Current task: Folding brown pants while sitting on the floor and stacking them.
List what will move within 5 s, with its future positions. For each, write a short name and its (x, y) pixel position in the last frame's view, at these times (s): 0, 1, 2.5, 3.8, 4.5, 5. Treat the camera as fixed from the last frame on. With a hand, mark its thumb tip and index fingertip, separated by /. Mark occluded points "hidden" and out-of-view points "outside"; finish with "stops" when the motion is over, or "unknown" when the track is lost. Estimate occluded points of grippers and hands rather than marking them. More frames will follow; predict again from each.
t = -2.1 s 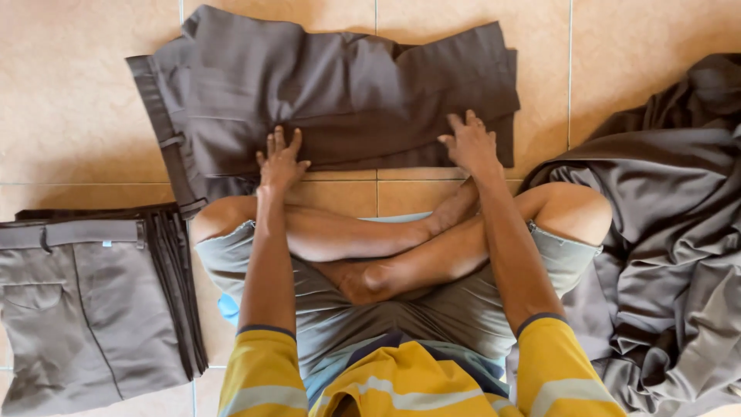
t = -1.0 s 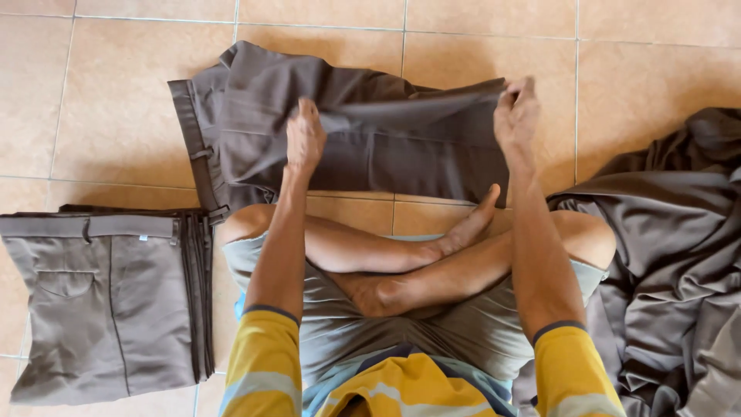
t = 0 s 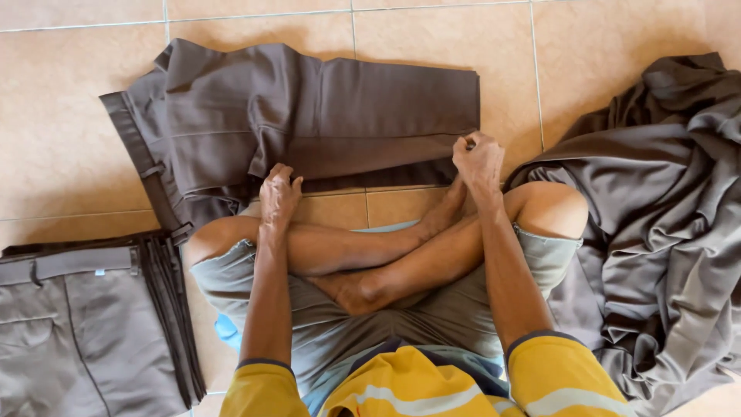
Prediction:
brown pants: (295, 125) (296, 120) (303, 124) (311, 124) (309, 123) (317, 121)
left hand: (302, 178)/(294, 170) (298, 180)/(297, 174) (314, 183)/(271, 153) (327, 188)/(326, 169) (328, 187)/(324, 171) (330, 189)/(327, 187)
right hand: (461, 142)/(462, 146) (479, 133)/(488, 136) (486, 129)/(495, 132) (485, 135)/(489, 121) (495, 116)/(510, 108) (454, 132)/(468, 118)

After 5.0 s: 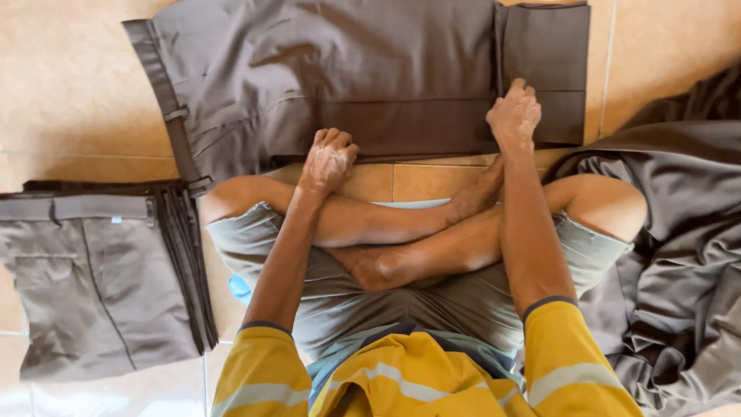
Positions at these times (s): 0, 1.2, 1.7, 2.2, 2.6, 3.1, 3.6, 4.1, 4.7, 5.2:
brown pants: (347, 79) (312, 83) (354, 83) (377, 86) (377, 85) (368, 87) (315, 82) (300, 80) (358, 90) (307, 85)
left hand: (356, 157)/(353, 155) (341, 128)/(333, 124) (342, 131)/(335, 123) (350, 144)/(338, 115) (372, 124)/(363, 124) (413, 118)/(400, 86) (338, 132)/(333, 98) (329, 129)/(320, 100) (391, 144)/(377, 113) (408, 166)/(404, 150)
right hand: (499, 104)/(518, 88) (426, 92)/(426, 91) (540, 77)/(562, 73) (406, 138)/(437, 99) (438, 101)/(451, 92) (436, 110)/(454, 86) (392, 136)/(404, 109) (484, 96)/(490, 98) (539, 76)/(545, 79) (292, 57)/(289, 45)

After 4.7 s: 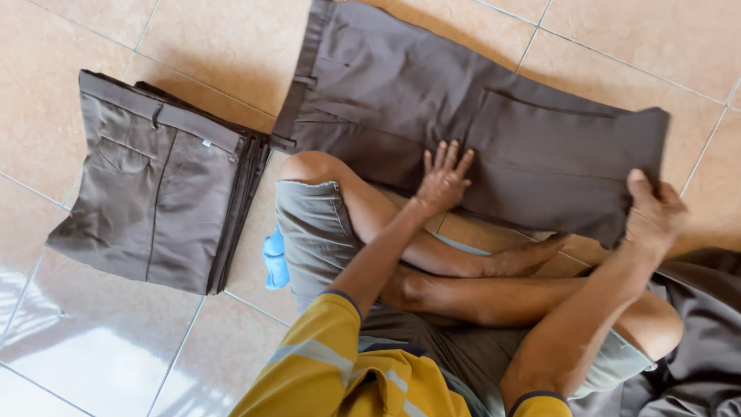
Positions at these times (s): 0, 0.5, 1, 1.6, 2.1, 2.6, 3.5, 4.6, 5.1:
brown pants: (463, 125) (428, 102) (433, 108) (446, 119) (440, 123) (437, 127) (431, 109) (439, 93) (474, 125)
left hand: (466, 183)/(468, 151) (473, 208)/(475, 193) (490, 205)/(490, 194) (399, 122)/(381, 118) (363, 119)/(355, 121) (365, 125)/(353, 110) (352, 95)/(336, 101) (403, 62)/(409, 37) (483, 228)/(475, 219)
right hand: (637, 178)/(639, 183) (447, 74)/(450, 64) (504, 161)/(508, 169) (529, 166)/(529, 171) (501, 165)/(511, 173) (497, 164)/(511, 179) (445, 163)/(471, 139) (483, 165)/(477, 152) (478, 148)/(489, 158)

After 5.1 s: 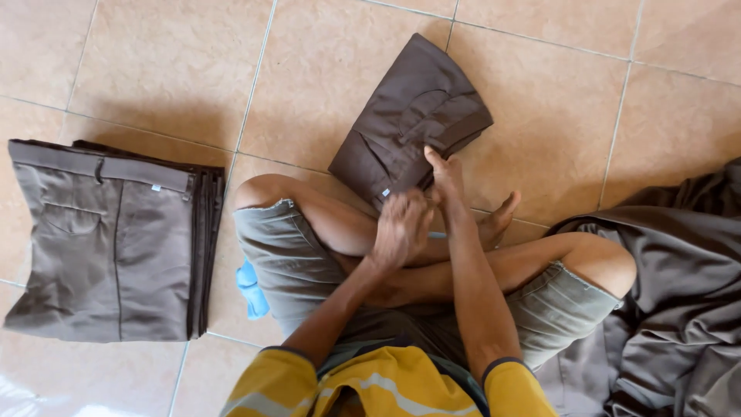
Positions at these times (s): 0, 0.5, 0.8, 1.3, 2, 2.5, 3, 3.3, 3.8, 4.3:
brown pants: (411, 122) (441, 139) (406, 131) (425, 130) (419, 123) (427, 131) (428, 129) (429, 126) (428, 129) (432, 121)
left hand: (436, 212)/(427, 205) (433, 182)/(433, 192) (400, 164)/(399, 161) (348, 157)/(338, 138) (357, 146)/(348, 149) (349, 97)/(334, 98) (366, 66)/(356, 55) (372, 72)/(365, 68) (350, 74)/(339, 62) (411, 137)/(394, 102)
right hand: (417, 142)/(433, 149) (465, 136)/(477, 141) (488, 147)/(492, 135) (485, 136)/(508, 123) (487, 153)/(510, 147) (441, 158)/(465, 136) (443, 162)/(466, 139) (445, 161)/(468, 137) (446, 162)/(469, 137) (438, 164)/(466, 141)

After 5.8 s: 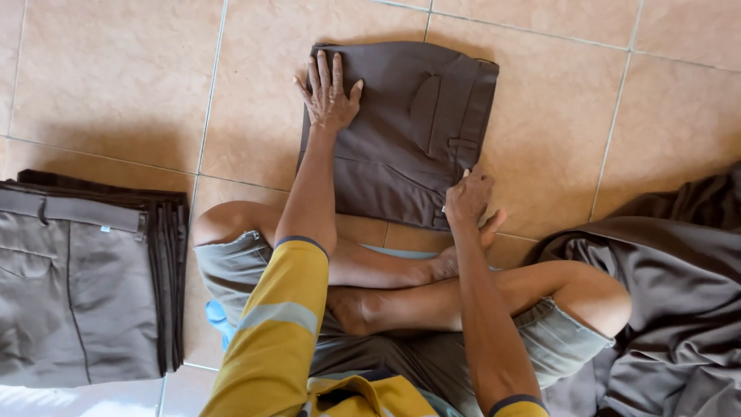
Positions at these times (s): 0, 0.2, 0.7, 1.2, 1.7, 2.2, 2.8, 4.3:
brown pants: (399, 133) (402, 129) (394, 123) (394, 123) (394, 131) (407, 137) (411, 129) (27, 365)
left hand: (361, 83)/(336, 53) (356, 88)/(323, 63) (351, 144)/(314, 122) (350, 147)/(313, 124) (333, 159)/(298, 146) (326, 152)/(305, 147) (336, 147)/(309, 142) outside
right hand: (465, 178)/(472, 174) (468, 169)/(475, 168) (413, 171)/(448, 147) (418, 171)/(449, 147) (450, 170)/(481, 158) (463, 166)/(485, 164) (465, 160)/(491, 162) (47, 263)/(46, 245)

